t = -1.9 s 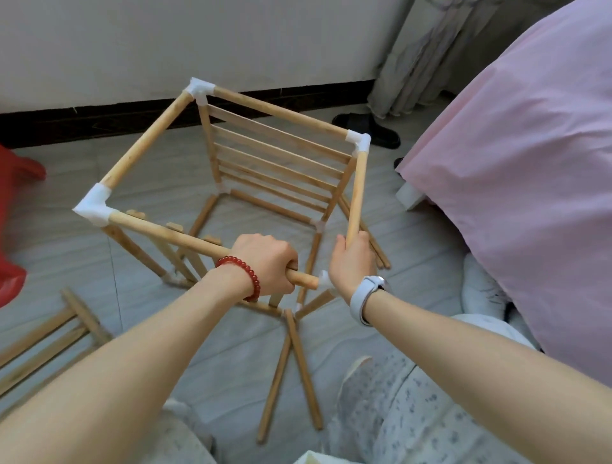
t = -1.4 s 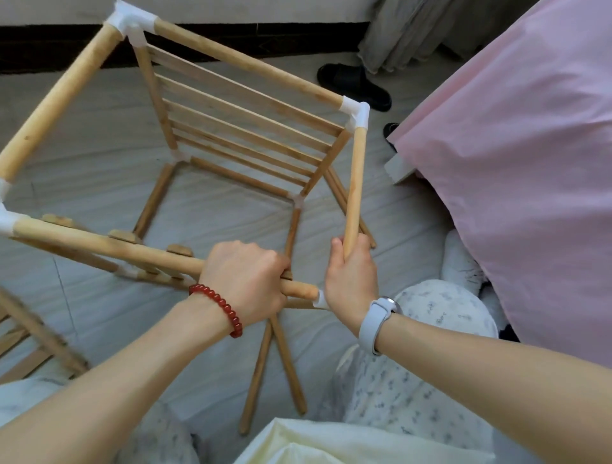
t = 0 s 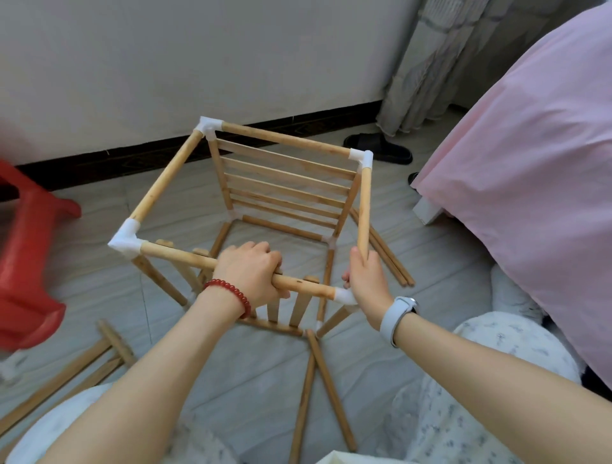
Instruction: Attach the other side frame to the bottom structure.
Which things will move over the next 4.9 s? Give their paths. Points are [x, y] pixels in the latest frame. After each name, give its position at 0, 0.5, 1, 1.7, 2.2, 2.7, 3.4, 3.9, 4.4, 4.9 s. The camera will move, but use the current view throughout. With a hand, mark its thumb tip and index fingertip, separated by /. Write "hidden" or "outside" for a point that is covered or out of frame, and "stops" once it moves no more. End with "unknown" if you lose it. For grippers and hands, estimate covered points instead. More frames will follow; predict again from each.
wooden shoe rack frame: [263, 225] [260, 214] [261, 235] [251, 208] [200, 186] [195, 205] [204, 211] [199, 215] [203, 219] [205, 218]
wooden rod: [332, 390] [332, 390] [332, 390] [332, 390] [332, 390] [332, 390] [301, 394] [285, 308] [371, 172] [350, 167]
left hand: [297, 280]/[283, 261] [281, 281]/[262, 280] [282, 273]/[274, 242] [212, 243]/[174, 205] [206, 216]/[192, 192] [214, 234]/[204, 212] [212, 245]/[208, 235] [211, 246]/[206, 229] [280, 258]/[270, 218] [283, 261]/[273, 217]
right hand: [353, 245]/[349, 257] [353, 239]/[350, 255] [327, 250]/[332, 234] [275, 190]/[286, 188] [294, 180]/[289, 194] [293, 179]/[287, 177] [289, 365]/[277, 341] [277, 297]/[282, 295] [365, 155]/[369, 158] [327, 159]/[328, 160]

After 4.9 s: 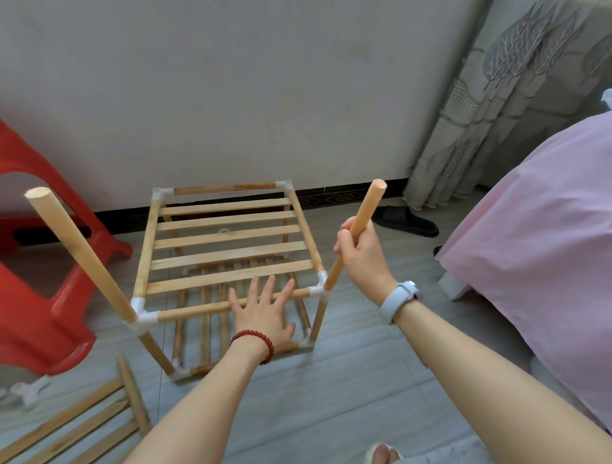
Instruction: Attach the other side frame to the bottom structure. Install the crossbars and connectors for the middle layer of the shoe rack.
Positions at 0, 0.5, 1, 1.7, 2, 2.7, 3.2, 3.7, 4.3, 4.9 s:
wooden shoe rack frame: [232, 268] [234, 265] [238, 267] [237, 264] [240, 268] [239, 275] [243, 273] [273, 281] [269, 275] [269, 275]
wooden rod: [355, 234] [343, 226] [353, 233] [321, 231] [344, 220] [129, 303] stops
left hand: [296, 316]/[292, 273] [295, 310]/[297, 279] [281, 309]/[283, 277] [226, 299]/[225, 300] [249, 296]/[246, 300] [268, 374]/[262, 374] [170, 339]/[179, 297] [242, 353]/[254, 310] outside unknown
right hand: [341, 226]/[341, 227] [335, 224]/[342, 237] [340, 229]/[345, 242] [336, 231]/[331, 246] [334, 270]/[342, 256] [292, 332]/[288, 346] [250, 346]/[228, 311] [296, 335]/[276, 296] [104, 396]/[95, 379] outside

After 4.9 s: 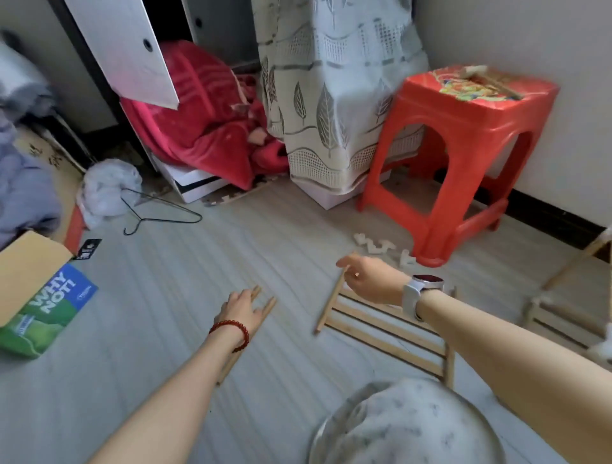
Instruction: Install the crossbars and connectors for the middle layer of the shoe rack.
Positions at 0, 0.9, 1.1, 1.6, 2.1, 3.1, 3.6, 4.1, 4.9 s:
wooden shoe rack frame: [579, 306] [579, 306] [579, 306] [579, 306] [579, 306] outside outside stops
wooden rod: [245, 342] [304, 298] [375, 261] [576, 257] [589, 283] outside outside outside outside
wooden rod: [239, 320] [308, 296] [381, 262] outside outside outside outside outside outside
left hand: [261, 303]/[254, 288] [315, 292]/[310, 285] [386, 255]/[385, 246] [603, 247]/[591, 256] [592, 288]/[588, 294] outside outside outside outside
right hand: [349, 270]/[336, 259] [348, 279]/[346, 286] [393, 242]/[390, 256] outside outside outside unknown

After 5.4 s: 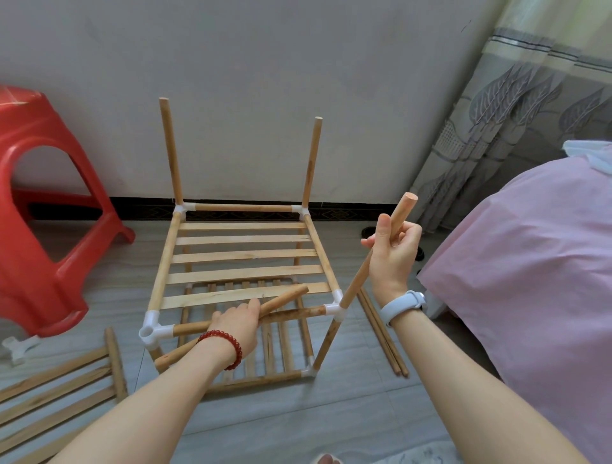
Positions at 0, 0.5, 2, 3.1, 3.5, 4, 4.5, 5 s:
wooden rod: [232, 325] [235, 325] [239, 319] [87, 286] [107, 283] [116, 277] [107, 276] [127, 273]
left hand: [254, 316]/[260, 310] [255, 317]/[262, 312] [251, 317]/[254, 318] [102, 277]/[104, 288] [123, 280]/[118, 289] [126, 276]/[122, 286] [119, 277]/[120, 284] [133, 313]/[139, 295]
right hand: [383, 214]/[388, 223] [381, 212]/[372, 223] [362, 225]/[363, 244] [225, 328]/[220, 328] [224, 342]/[197, 316] [208, 345]/[191, 309] [205, 334]/[187, 311] [228, 332]/[197, 309]

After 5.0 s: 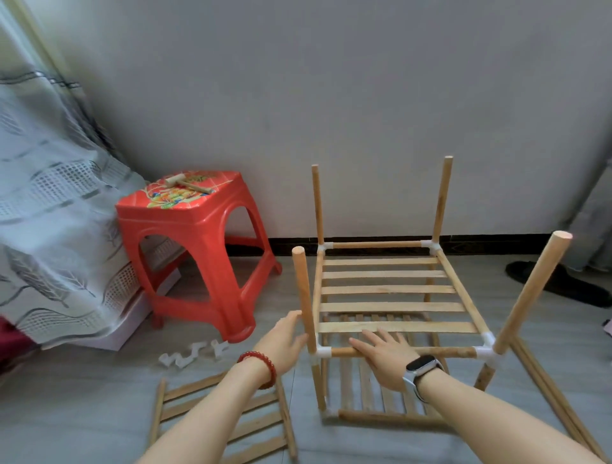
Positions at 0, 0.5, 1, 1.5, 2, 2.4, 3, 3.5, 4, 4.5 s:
white plastic corner connector: [183, 361] [183, 361] [183, 361] [185, 367] [168, 353] [138, 304] [258, 205] [275, 213] [262, 234] [268, 226]
white plastic corner connector: [219, 347] [219, 347] [219, 347] [215, 352] [211, 350] [180, 310] [362, 208] [345, 219] stops
left hand: [308, 329]/[310, 315] [205, 371]/[207, 371] [160, 391]/[160, 376] [183, 369]/[185, 364] [171, 350]/[171, 346] [132, 293]/[130, 284] [256, 194]/[267, 195] [272, 209]/[277, 201] [264, 222]/[267, 216] [271, 221]/[256, 203]
right hand: [375, 357]/[347, 333] [270, 377]/[256, 371] [221, 358]/[218, 348] [218, 355]/[210, 347] [215, 346]/[206, 342] [190, 299]/[175, 294] [373, 203]/[361, 188] [356, 217]/[344, 203] [352, 221]/[341, 204] [351, 219]/[340, 204]

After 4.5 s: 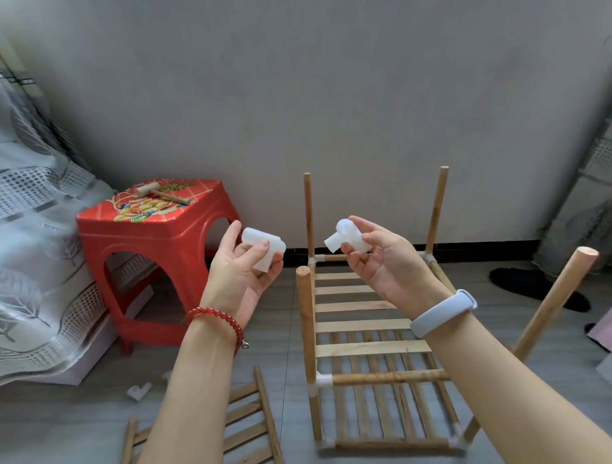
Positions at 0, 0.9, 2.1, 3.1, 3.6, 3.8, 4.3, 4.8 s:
white plastic corner connector: [263, 246] [284, 240] [308, 266] [307, 259] [301, 242] [301, 238] [296, 239] [296, 238]
white plastic corner connector: [346, 236] [349, 235] [355, 229] [438, 228] [606, 220] outside [606, 219] outside
left hand: [267, 240]/[248, 218] [272, 226]/[277, 225] [294, 253]/[319, 247] [291, 245]/[307, 237] [322, 257]/[324, 251] [320, 255]/[321, 253] [314, 260]/[314, 252] [314, 261]/[314, 251]
right hand: [356, 237]/[343, 220] [361, 235]/[347, 217] [368, 228]/[354, 209] [440, 227]/[435, 207] [607, 223]/[608, 189] outside [603, 219]/outside [595, 238]/[593, 209]

